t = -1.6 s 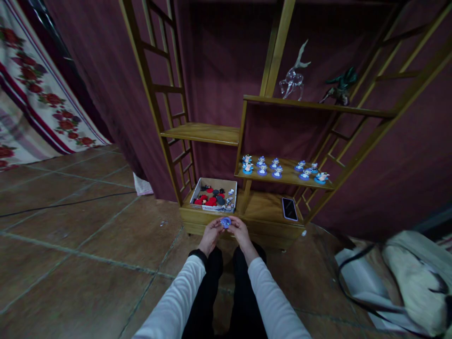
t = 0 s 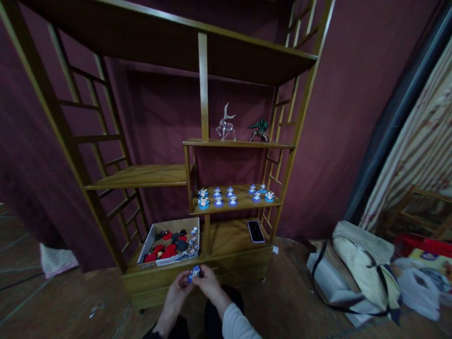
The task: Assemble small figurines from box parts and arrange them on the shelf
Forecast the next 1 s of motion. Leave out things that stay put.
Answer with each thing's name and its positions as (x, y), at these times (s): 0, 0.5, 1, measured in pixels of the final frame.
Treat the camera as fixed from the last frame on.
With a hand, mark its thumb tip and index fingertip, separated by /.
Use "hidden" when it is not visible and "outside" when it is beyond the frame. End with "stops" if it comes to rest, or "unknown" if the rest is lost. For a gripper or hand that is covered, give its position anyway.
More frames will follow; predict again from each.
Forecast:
purple and white figurine on a purple base: (195, 273) (198, 271) (217, 256)
left hand: (197, 283)/(192, 275) (199, 282)/(196, 274) (197, 278)/(195, 266)
right hand: (192, 278)/(192, 273) (194, 276)/(197, 271) (215, 259)/(216, 254)

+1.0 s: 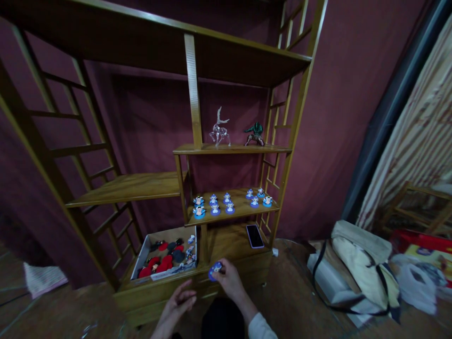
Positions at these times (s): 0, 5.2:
purple and white figurine on a purple base: (215, 270) (238, 196)
right hand: (213, 274)/(214, 267) (262, 195)/(260, 192)

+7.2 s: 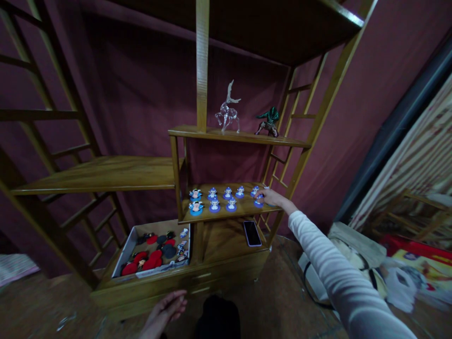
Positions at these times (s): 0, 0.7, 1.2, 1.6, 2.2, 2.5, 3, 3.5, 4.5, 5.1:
small purple and white figurine body: hidden (184, 234) (184, 234) (184, 234) (184, 234) (184, 234) (184, 234) (184, 234) (169, 242) (172, 241)
round red figurine base: hidden hidden hidden hidden hidden hidden hidden hidden (139, 247) (158, 247)
left hand: (183, 296)/(187, 294) (172, 301)/(173, 296) (143, 268)/(141, 262) (126, 256)/(121, 251) (109, 254)/(107, 248) (110, 253)/(107, 247) (112, 251)/(110, 247) (151, 247)/(151, 246) (140, 251)/(136, 247) (158, 248)/(156, 246)
right hand: (259, 202)/(255, 198) (269, 216)/(266, 212) (187, 265)/(185, 265) (172, 250)/(172, 250) (173, 243)/(169, 244) (170, 248)/(164, 244) (168, 249)/(168, 248) (159, 251)/(154, 249) (166, 234)/(168, 235) (167, 243)/(172, 239)

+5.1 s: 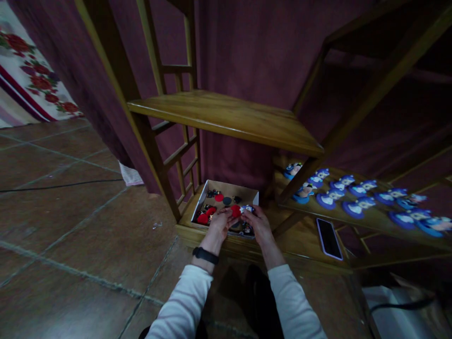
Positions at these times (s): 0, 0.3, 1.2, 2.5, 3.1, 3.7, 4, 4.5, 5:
round red figurine base: (235, 212) (238, 213) (238, 214) (238, 217) (237, 217) (239, 215) (240, 215) (240, 223) (242, 214)
left hand: (234, 212)/(233, 209) (237, 213)/(236, 212) (241, 213)/(238, 215) (238, 212)/(235, 216) (239, 213)/(236, 216) (242, 213)/(240, 215) (243, 213)/(243, 215) (242, 218)/(239, 218) (242, 215)/(240, 214)

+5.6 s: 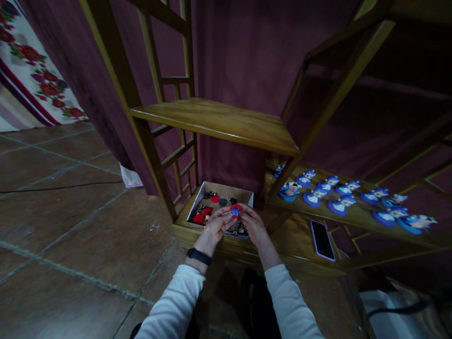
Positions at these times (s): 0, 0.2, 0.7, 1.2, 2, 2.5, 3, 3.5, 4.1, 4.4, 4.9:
small purple and white figurine body: (235, 212) (237, 214) (234, 209) (234, 210) (236, 224) (242, 272) (245, 284) (244, 289) (240, 283) stops
round red figurine base: (235, 208) (237, 208) (233, 217) (234, 217) (236, 234) (240, 286) (245, 298) (244, 299) (241, 297) stops
left hand: (235, 214)/(233, 209) (235, 214)/(232, 209) (234, 213)/(230, 208) (236, 214)/(233, 212) (236, 230)/(234, 227) (235, 282)/(236, 272) (243, 289)/(240, 284) (241, 296)/(240, 287) (238, 287)/(236, 283) (241, 296)/(238, 284) (241, 292)/(237, 283)
right hand: (241, 212)/(238, 205) (241, 212)/(240, 205) (239, 213)/(238, 209) (236, 215)/(236, 213) (240, 228)/(237, 228) (250, 286)/(248, 277) (250, 291)/(251, 285) (251, 297)/(250, 280) (246, 295)/(244, 283) (245, 308)/(241, 290) (243, 302)/(240, 287)

